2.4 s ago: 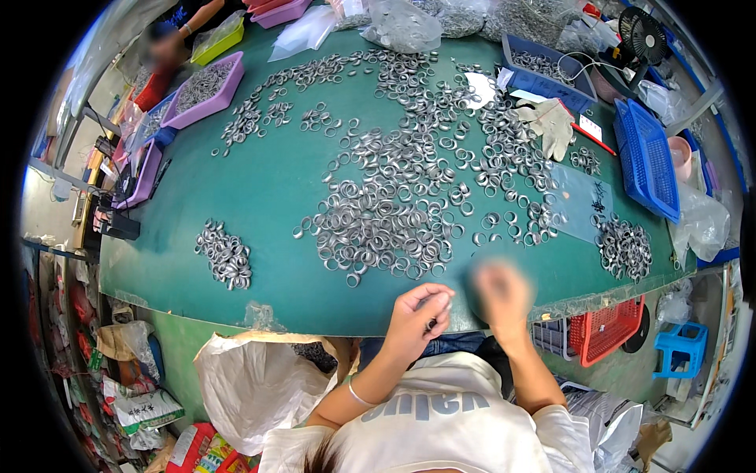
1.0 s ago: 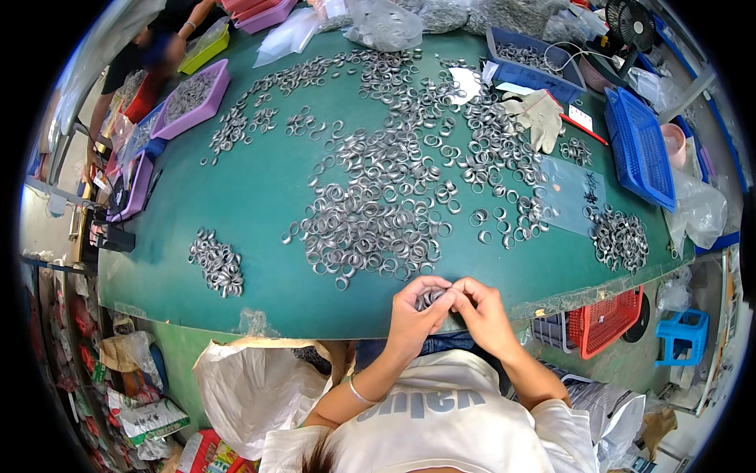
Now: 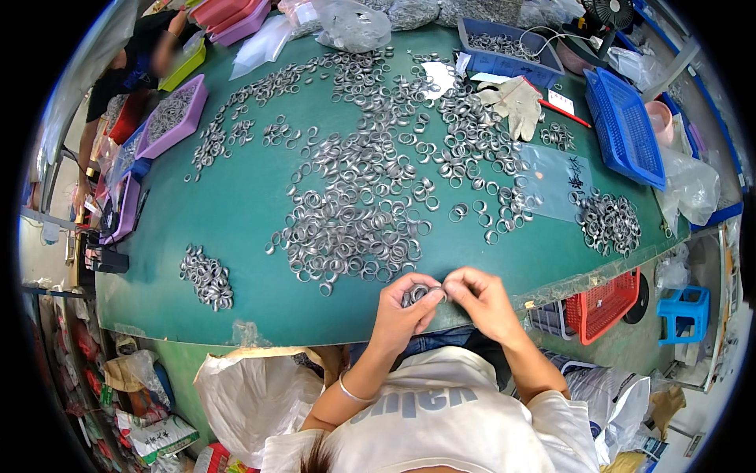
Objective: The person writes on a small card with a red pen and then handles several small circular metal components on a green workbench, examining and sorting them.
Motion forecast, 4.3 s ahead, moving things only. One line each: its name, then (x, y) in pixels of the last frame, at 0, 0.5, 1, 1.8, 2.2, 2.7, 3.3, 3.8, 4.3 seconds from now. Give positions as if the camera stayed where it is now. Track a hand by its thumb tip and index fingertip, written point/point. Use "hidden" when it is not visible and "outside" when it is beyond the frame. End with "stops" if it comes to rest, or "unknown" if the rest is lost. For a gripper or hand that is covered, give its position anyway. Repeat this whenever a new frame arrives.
handful of metal rings: (416, 296) (422, 314) (421, 310) (410, 301) (410, 314) (411, 318) (402, 291) (396, 300) (390, 310)
silver metal ring: hidden hidden (488, 201) (436, 284) (435, 300) (438, 304) hidden hidden hidden
left hand: (437, 293)/(437, 287) (421, 288)/(439, 288) (421, 280)/(437, 293) (435, 300)/(437, 273) (436, 318)/(434, 281) (440, 318)/(437, 282) (418, 285)/(421, 271) (418, 296)/(423, 282) (410, 304)/(414, 291)
right hand: (453, 280)/(450, 282) (484, 221)/(485, 202) (491, 206)/(491, 204) (431, 284)/(434, 270) (434, 300)/(443, 286) (441, 300)/(443, 288) (511, 74)/(507, 74) (433, 161)/(446, 138) (405, 235)/(403, 205)

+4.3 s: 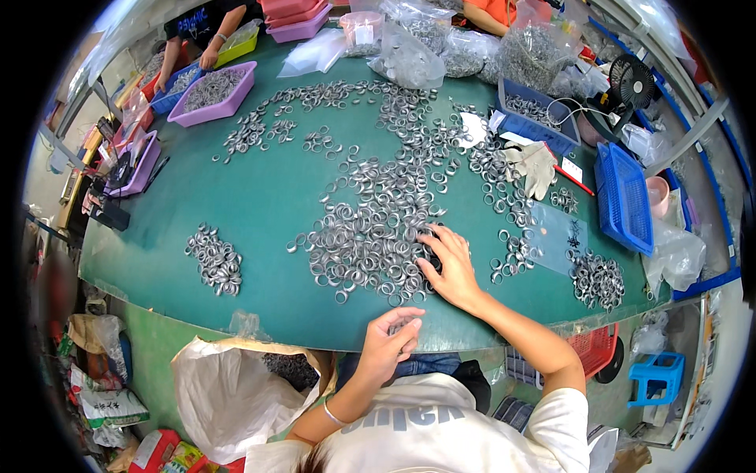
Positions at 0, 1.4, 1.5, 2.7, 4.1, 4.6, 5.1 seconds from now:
handful of metal rings: (398, 326) (408, 345) (405, 344) (413, 338) (426, 342) (429, 342) (403, 344)
silver metal ring: hidden hidden hidden (466, 287) (461, 308) (453, 316) (420, 319)
left hand: (418, 323)/(422, 313) (419, 319)/(424, 310) (417, 318)/(424, 311) (420, 316)/(430, 316) (433, 318)/(436, 330) (434, 317)/(445, 317) (408, 319)/(420, 319)
right hand: (420, 263)/(424, 236) (447, 306)/(449, 295) (453, 297)/(456, 286) (469, 293)/(472, 286) (473, 302)/(465, 307) (463, 317)/(457, 315) (421, 337)/(420, 325)

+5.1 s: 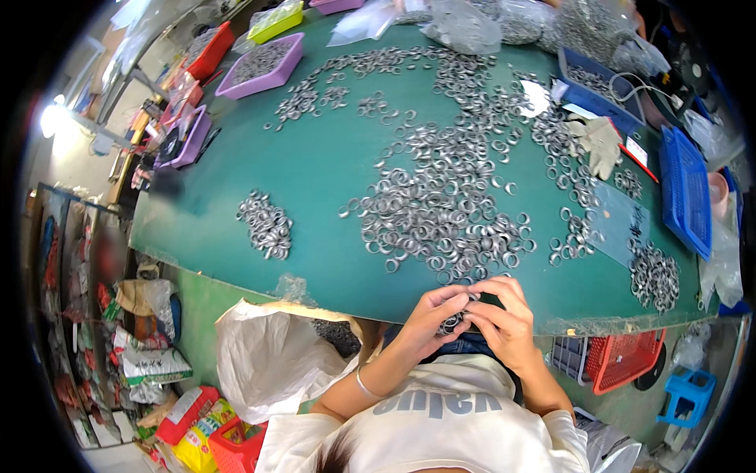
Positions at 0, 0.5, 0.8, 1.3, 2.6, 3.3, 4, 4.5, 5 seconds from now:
handful of metal rings: (451, 322) (273, 245) (246, 217) hidden hidden hidden hidden hidden hidden
large pile of metal rings: (437, 207) (437, 207) (437, 207) (437, 212) (445, 224) (443, 229) (443, 229) (446, 211) (453, 199)
left hand: (460, 295)/(473, 297) (285, 236)/(285, 233) (249, 210)/(244, 207) (263, 210)/(253, 198) (429, 167)/(444, 145) (371, 83)/(363, 77) (400, 64)/(397, 60) (433, 134)/(439, 124) (452, 225)/(461, 206)
right hand: (471, 317)/(471, 304) (499, 288)/(495, 282) (508, 285)/(505, 282) (487, 275)/(505, 224) (478, 163)/(475, 145) (454, 83)/(461, 69) (437, 78)/(434, 73) (450, 134)/(447, 124) (476, 202)/(466, 172)

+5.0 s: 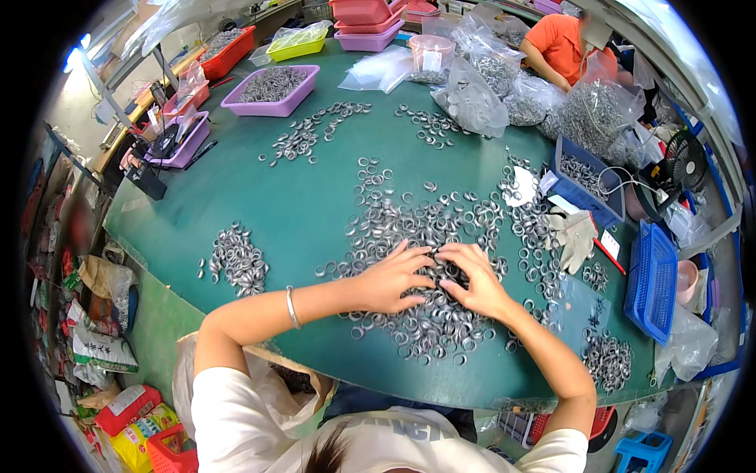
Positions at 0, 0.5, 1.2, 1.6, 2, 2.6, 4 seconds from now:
silver metal ring: hidden hidden hidden (478, 321) (469, 344) hidden hidden
left hand: (420, 302)/(432, 285) (406, 361)/(419, 333) (432, 373)/(444, 369) (426, 380)/(442, 369) (432, 379)/(443, 363) (423, 372)/(434, 373) (427, 370)/(438, 369)
right hand: (447, 284)/(443, 255) (459, 337)/(452, 320) (450, 374)/(447, 365) (477, 330)/(480, 322) (468, 352)/(469, 344) (456, 336)/(462, 329) (490, 338)/(491, 333)

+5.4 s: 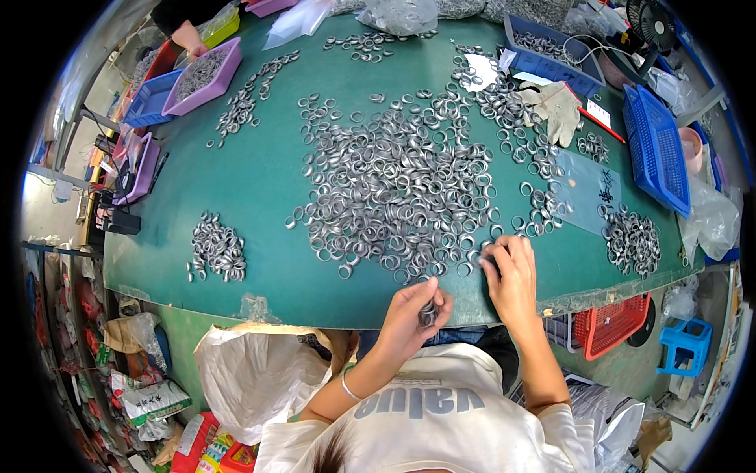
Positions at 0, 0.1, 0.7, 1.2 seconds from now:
silver metal ring: hidden hidden (486, 247) (482, 267)
left hand: (435, 283)/(448, 290) (439, 285)/(451, 288) (445, 294)/(459, 293) (453, 295)/(459, 284)
right hand: (490, 261)/(491, 250) (491, 262)/(493, 252) (492, 259)/(492, 241) (485, 265)/(479, 259)

